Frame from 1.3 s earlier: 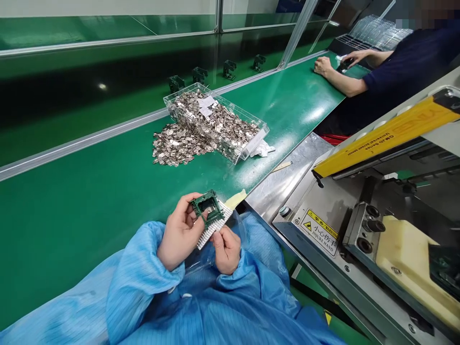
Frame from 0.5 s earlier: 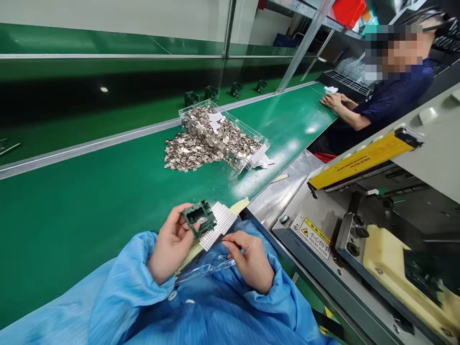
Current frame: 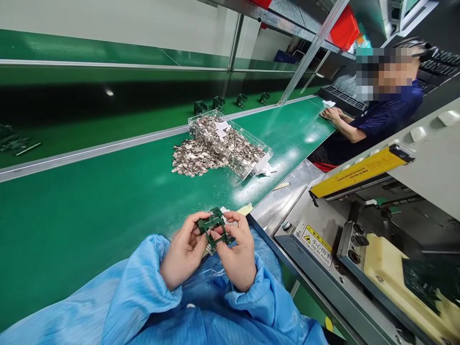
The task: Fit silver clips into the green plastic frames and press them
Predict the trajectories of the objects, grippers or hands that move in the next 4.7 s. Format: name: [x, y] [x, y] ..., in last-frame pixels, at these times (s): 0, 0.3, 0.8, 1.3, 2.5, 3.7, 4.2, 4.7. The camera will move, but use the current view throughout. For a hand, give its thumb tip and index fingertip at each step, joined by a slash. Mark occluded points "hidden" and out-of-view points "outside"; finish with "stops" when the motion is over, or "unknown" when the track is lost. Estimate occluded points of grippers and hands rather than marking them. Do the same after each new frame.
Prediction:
green plastic frame: [214, 228] [215, 229] [211, 226] [211, 227] outside [395, 268] hidden hidden
green plastic frame: [430, 283] [430, 283] [430, 283] [430, 283] [430, 283] [289, 257] [290, 246] [107, 118]
left hand: [209, 233]/[210, 216] [211, 235]/[212, 218] [210, 234]/[207, 217] [212, 237]/[208, 219] [438, 331]/[429, 272] [297, 271]/[297, 239] [297, 260]/[300, 232] [121, 121]/[99, 112]
right hand: [216, 233]/[213, 233] [217, 231]/[215, 231] [217, 232]/[215, 232] [217, 234]/[223, 228] outside outside unknown

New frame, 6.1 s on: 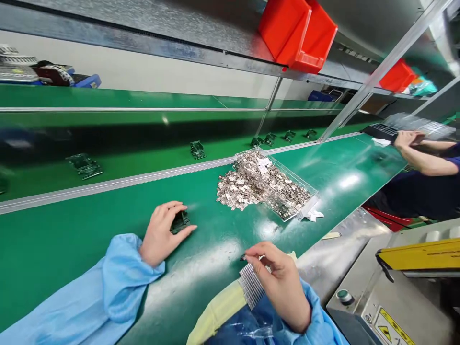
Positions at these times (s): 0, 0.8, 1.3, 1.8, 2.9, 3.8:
green plastic frame: [179, 221] [232, 284] [233, 288] [231, 294] [279, 264] [271, 265]
left hand: [194, 226]/[186, 206] [242, 311]/[228, 269] [230, 292]/[229, 272] [230, 293]/[227, 275] [289, 273]/[274, 249] [276, 273]/[266, 252]
right hand: [250, 255]/[245, 258] [244, 289]/[249, 283] [241, 290]/[247, 286] [238, 294]/[247, 289] [269, 287]/[261, 300] [275, 306]/[268, 308]

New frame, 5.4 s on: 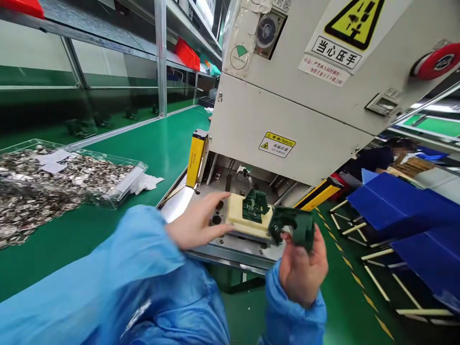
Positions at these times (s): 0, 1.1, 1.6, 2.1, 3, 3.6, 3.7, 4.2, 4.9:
green plastic frame: [254, 206] [187, 246] [182, 241] outside outside stops
green plastic frame: [293, 228] [248, 200] stops
small silver clip: hidden hidden hidden hidden [32, 225] outside outside hidden hidden
left hand: [231, 225]/[230, 195] [181, 255]/[184, 230] [167, 253]/[173, 227] unknown

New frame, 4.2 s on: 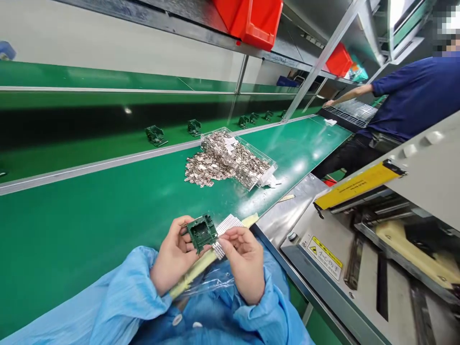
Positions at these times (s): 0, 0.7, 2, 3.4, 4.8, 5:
green plastic frame: [202, 233] [210, 240] [207, 243] [242, 219] [245, 222] [250, 227]
left hand: [211, 249]/[193, 223] [209, 247]/[204, 231] [210, 250]/[209, 230] [242, 224]/[237, 211] [243, 228]/[238, 214] [245, 233]/[240, 216]
right hand: [221, 238]/[224, 235] [215, 243]/[220, 242] [239, 259]/[235, 264] [253, 244]/[248, 244] [242, 222]/[248, 228] [249, 226]/[256, 232]

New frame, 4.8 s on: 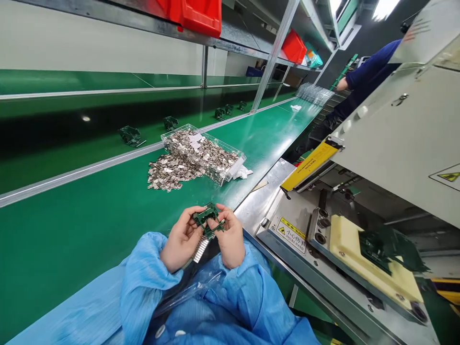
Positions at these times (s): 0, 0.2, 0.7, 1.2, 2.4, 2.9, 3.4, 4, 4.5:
green plastic frame: [381, 249] [381, 249] [381, 249] [391, 250] hidden [238, 196] [78, 149] [97, 146] [97, 146]
green plastic frame: [209, 219] [210, 223] [249, 251] outside hidden hidden hidden hidden hidden
green plastic frame: hidden hidden hidden hidden outside outside outside outside [102, 220]
small silver clip: hidden hidden hidden hidden hidden hidden hidden [151, 169] [154, 196]
left hand: [209, 226]/[205, 212] [211, 230]/[206, 213] [247, 256]/[249, 230] [414, 274]/[397, 226] unknown
right hand: [209, 219]/[217, 223] [211, 222]/[224, 226] [264, 283]/[266, 227] outside unknown

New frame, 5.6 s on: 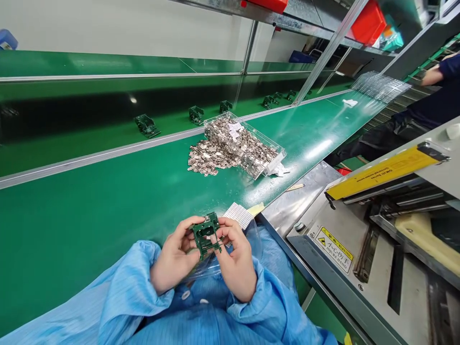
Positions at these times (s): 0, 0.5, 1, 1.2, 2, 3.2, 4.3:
green plastic frame: [207, 235] [209, 236] [208, 235] [210, 237] [218, 252] [245, 214] [241, 222]
left hand: [212, 249]/[204, 222] [203, 241]/[205, 224] [206, 238]/[202, 224] [205, 243]/[203, 226] [220, 256]/[217, 237] [243, 219]/[244, 203] [240, 233]/[241, 213]
right hand: [216, 238]/[213, 242] [216, 238]/[213, 240] [213, 240]/[213, 238] [214, 241]/[213, 242] [227, 251]/[233, 255] [240, 234]/[234, 247] [238, 226]/[240, 227]

